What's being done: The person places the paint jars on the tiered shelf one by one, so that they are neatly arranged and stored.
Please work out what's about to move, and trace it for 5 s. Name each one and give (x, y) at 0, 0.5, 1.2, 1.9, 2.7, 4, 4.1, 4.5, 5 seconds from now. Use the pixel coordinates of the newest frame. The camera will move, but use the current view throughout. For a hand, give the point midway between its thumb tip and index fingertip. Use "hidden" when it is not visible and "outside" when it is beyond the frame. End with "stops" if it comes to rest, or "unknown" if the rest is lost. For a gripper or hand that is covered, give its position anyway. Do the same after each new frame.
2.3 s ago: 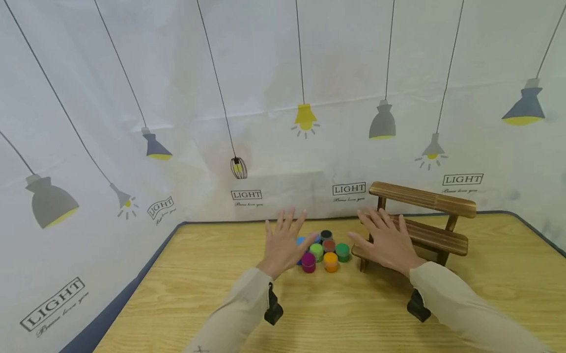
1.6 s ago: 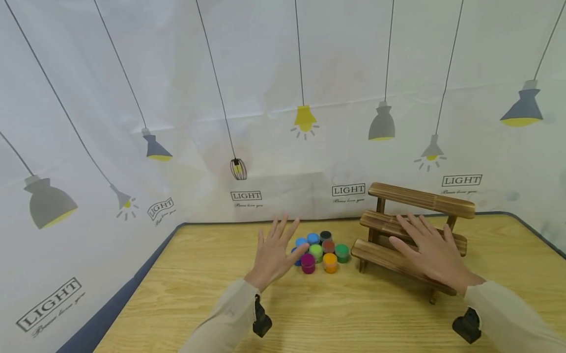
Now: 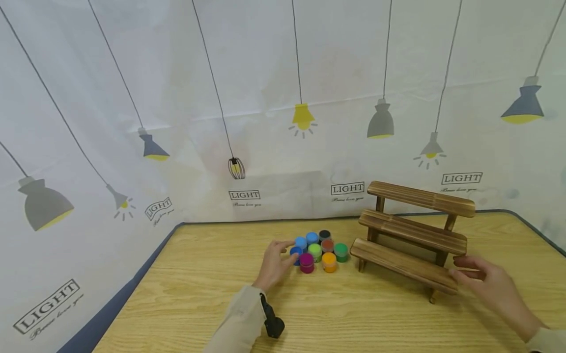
dark blue paint jar: (296, 255) (297, 255) (296, 256) (295, 257) (292, 258) (347, 266) (355, 265) (387, 261) (415, 243)
left hand: (297, 245) (298, 246) (298, 247) (299, 248) (296, 250) (350, 259) (358, 258) (389, 256) (415, 238)

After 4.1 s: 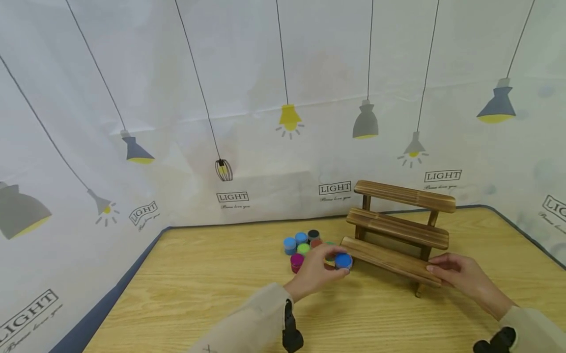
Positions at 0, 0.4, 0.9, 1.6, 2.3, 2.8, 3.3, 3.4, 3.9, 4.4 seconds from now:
dark blue paint jar: (343, 263) (374, 258) (399, 239) (405, 203) (409, 197) (410, 194) (412, 193) (412, 193) (414, 195) (425, 196)
left hand: (346, 256) (376, 253) (400, 235) (406, 200) (410, 192) (411, 190) (413, 188) (412, 188) (413, 190) (422, 192)

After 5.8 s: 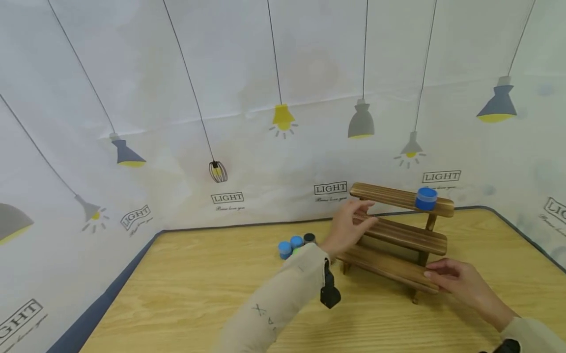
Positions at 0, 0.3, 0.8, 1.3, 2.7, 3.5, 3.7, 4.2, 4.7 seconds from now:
left hand: (373, 209) (349, 210) (319, 223) (308, 234) (297, 260) (297, 258) (296, 259) (296, 258) (305, 254)

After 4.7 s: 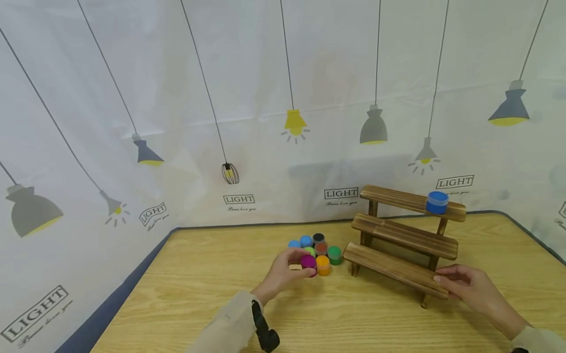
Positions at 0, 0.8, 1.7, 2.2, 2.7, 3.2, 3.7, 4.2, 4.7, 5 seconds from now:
magenta paint jar: (309, 264) (369, 260) (397, 209) (397, 197) (399, 197) (400, 196) (402, 195) stops
left hand: (313, 257) (373, 257) (400, 207) (399, 192) (401, 191) (399, 190) (399, 191) (401, 190) (374, 188) (356, 195)

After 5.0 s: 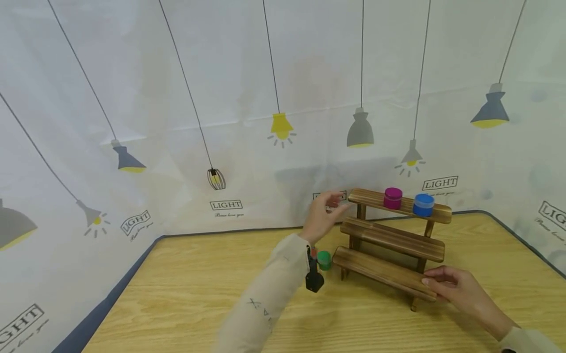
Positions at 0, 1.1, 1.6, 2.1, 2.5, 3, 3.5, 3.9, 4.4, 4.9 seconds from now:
light blue paint jar: (284, 255) (284, 255) (284, 255) (283, 255) (283, 256) (281, 263) stops
left hand: (344, 198) (286, 238) (282, 243) (285, 246) (285, 247) (285, 255) stops

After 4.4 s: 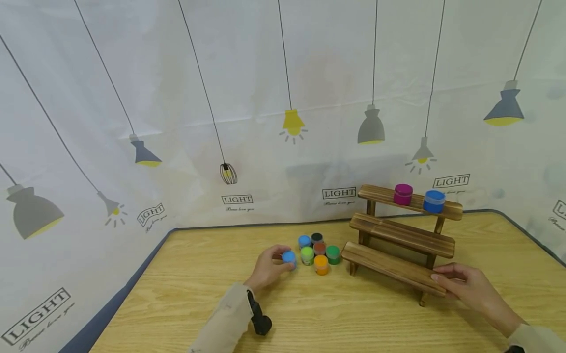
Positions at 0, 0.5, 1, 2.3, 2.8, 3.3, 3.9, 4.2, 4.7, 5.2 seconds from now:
light blue paint jar: (289, 259) (294, 259) (309, 257) (361, 222) (366, 206) (367, 196) (372, 194) stops
left hand: (293, 252) (298, 251) (314, 250) (363, 217) (368, 202) (368, 193) (372, 189) stops

